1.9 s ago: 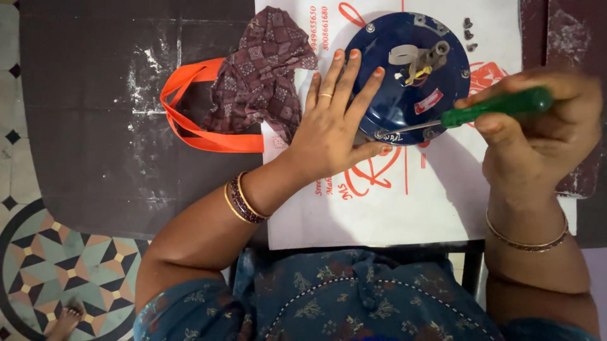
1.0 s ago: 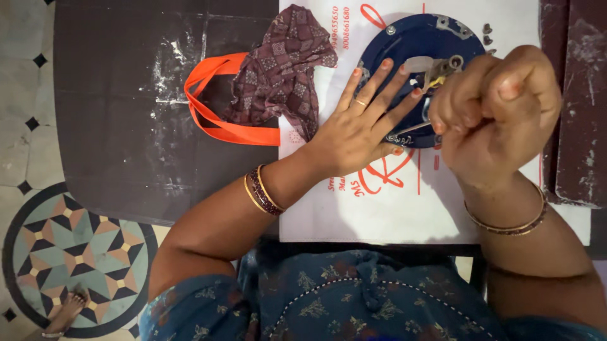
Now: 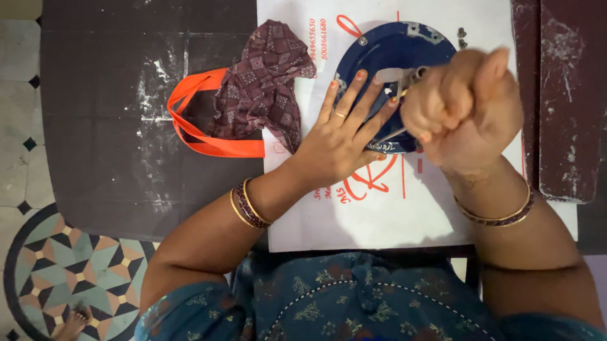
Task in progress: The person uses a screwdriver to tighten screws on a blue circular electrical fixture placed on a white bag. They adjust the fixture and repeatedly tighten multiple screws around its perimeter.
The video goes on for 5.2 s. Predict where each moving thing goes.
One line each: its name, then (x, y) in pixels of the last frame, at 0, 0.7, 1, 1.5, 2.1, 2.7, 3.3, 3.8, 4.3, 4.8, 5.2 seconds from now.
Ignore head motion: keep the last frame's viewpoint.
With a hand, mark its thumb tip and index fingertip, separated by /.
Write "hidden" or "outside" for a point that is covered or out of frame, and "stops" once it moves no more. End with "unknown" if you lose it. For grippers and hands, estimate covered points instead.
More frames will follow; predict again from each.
blue circular fan motor housing: (398, 87) (404, 92) (409, 94) (406, 94) (410, 101) (405, 98) (406, 94) (404, 92) (404, 92) (408, 101) (407, 102)
green-handled screwdriver: (413, 126) (417, 113) (397, 118) hidden hidden (375, 89) (384, 82) (397, 77) (427, 83) (456, 122) (475, 149)
left hand: (382, 159)/(392, 102) (369, 129)/(368, 124) (364, 119)/(361, 114) (365, 122)/(370, 109) (350, 106)/(353, 99) (344, 126)/(357, 71) (365, 153)/(358, 70) (371, 155)/(359, 71) (376, 148)/(359, 72) (391, 169)/(404, 106) (408, 174)/(427, 115)
right hand: (505, 53)/(464, 117) (482, 77)/(445, 99) (455, 57)/(420, 115) (407, 64)/(408, 113) (384, 80)/(367, 109) (444, 20)/(418, 88) (468, 5)/(424, 66) outside/(444, 52) (570, 4)/(495, 79) (601, 77)/(532, 123) outside/(554, 144)

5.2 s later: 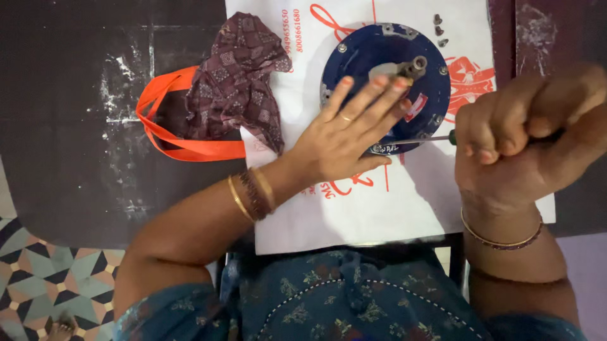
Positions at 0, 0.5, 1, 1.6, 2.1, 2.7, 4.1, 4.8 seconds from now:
blue circular fan motor housing: (385, 89) (391, 90) (392, 88) (392, 87) (393, 88) (399, 92) (410, 88) (422, 85)
green-handled screwdriver: (455, 137) (459, 152) (457, 144) (446, 148) (435, 148) (454, 143) (496, 137) (451, 139)
left hand: (389, 164)/(406, 103) (398, 162)/(421, 103) (398, 163)/(420, 110) (397, 157)/(418, 109) (392, 155)/(410, 110) (399, 169)/(417, 105) (395, 158)/(412, 117) (399, 158)/(411, 124)
right hand: outside/(534, 131) outside/(532, 162) (596, 95)/(536, 153) (581, 140)/(509, 154) (580, 128)/(520, 158) (601, 139)/(541, 161) outside/(568, 153) (598, 105)/(535, 143)

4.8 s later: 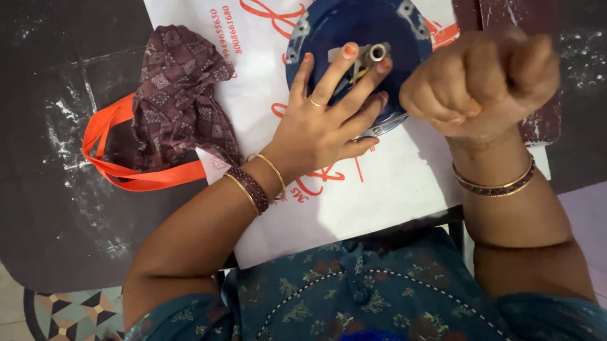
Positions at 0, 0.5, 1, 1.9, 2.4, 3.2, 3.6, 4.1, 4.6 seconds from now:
blue circular fan motor housing: (358, 64) (353, 69) (357, 74) (364, 81) (376, 77) stops
green-handled screwdriver: (410, 113) (436, 101) (404, 91) (386, 102) (391, 104) (396, 106) (398, 100) (394, 96) (442, 109)
left hand: (369, 140)/(373, 102) (360, 141)/(362, 111) (353, 137)/(348, 118) (354, 134)/(347, 123) (354, 137)/(350, 128) (353, 134)/(350, 126) (353, 136)/(353, 125) (354, 135)/(355, 128) (361, 133)/(363, 125)
right hand: (553, 48)/(502, 100) (544, 86)/(491, 73) (411, 68)/(450, 45) (383, 122)/(423, 56) (397, 118)/(401, 67) (386, 143)/(431, 63) (410, 110)/(417, 55) (403, 107)/(414, 56) (437, 115)/(487, 53)

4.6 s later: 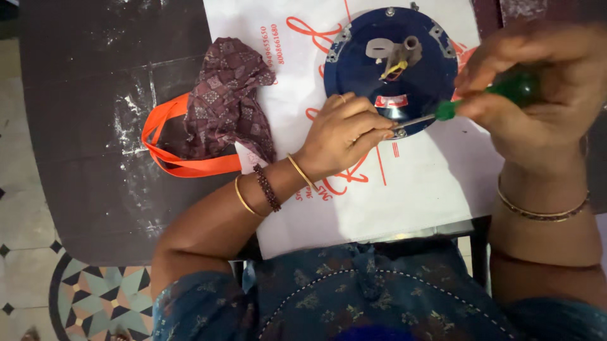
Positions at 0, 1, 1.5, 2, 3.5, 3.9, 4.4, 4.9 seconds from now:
green-handled screwdriver: (457, 107) (363, 136) (410, 192) (388, 92) (402, 100) (411, 101) (414, 110) (412, 104)
left hand: (386, 136)/(388, 129) (374, 141)/(376, 138) (378, 145)/(382, 136) (375, 136)/(369, 131) (372, 140)/(368, 135) stops
right hand: (453, 113)/(496, 58) outside outside (438, 146)/(428, 82) (410, 116)/(412, 57) (409, 117)/(425, 40) (409, 125)/(419, 62) (423, 105)/(420, 70)

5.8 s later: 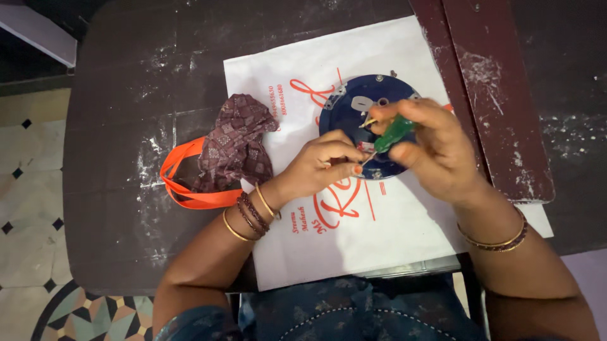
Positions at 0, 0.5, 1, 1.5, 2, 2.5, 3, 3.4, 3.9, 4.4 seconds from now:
green-handled screwdriver: (388, 139) (389, 138) (392, 140) (389, 152) (401, 145) (416, 153) (401, 146) (401, 151) (397, 147) (386, 144)
right hand: (398, 153)/(406, 106) (394, 151)/(411, 111) (400, 149)/(416, 109) (388, 165)/(394, 122) (400, 165)/(415, 112) (396, 159)/(423, 127) (414, 147)/(416, 117) (398, 152)/(410, 124) (403, 152)/(418, 119) (405, 145)/(404, 110)

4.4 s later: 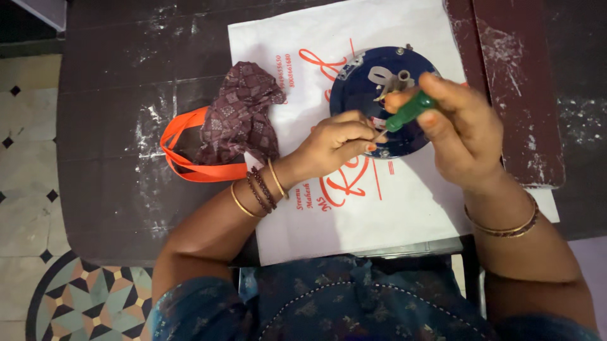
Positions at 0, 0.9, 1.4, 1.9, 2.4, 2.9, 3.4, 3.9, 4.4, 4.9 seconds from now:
blue circular fan motor housing: (386, 102) (386, 102) (386, 102) (386, 102) (386, 102) (396, 100) (399, 101) (396, 99) (393, 100) (398, 97)
green-handled screwdriver: (401, 117) (405, 116) (401, 128) (412, 115) (412, 115) (438, 126) (437, 128) (429, 138) (405, 142) (416, 144)
left hand: (370, 144)/(376, 142) (373, 143)/(372, 140) (375, 153)/(369, 144) (378, 148)/(374, 142) (376, 146)/(379, 141) (378, 172)/(397, 148) (384, 168)/(393, 146) stops
right hand: (421, 120)/(424, 79) (427, 118)/(429, 79) (413, 130)/(423, 105) (413, 116)/(431, 78) (409, 119)/(431, 83) (438, 129)/(452, 95) (437, 135)/(454, 107) (441, 138)/(465, 122) (482, 118)/(445, 141) (486, 131)/(454, 133)

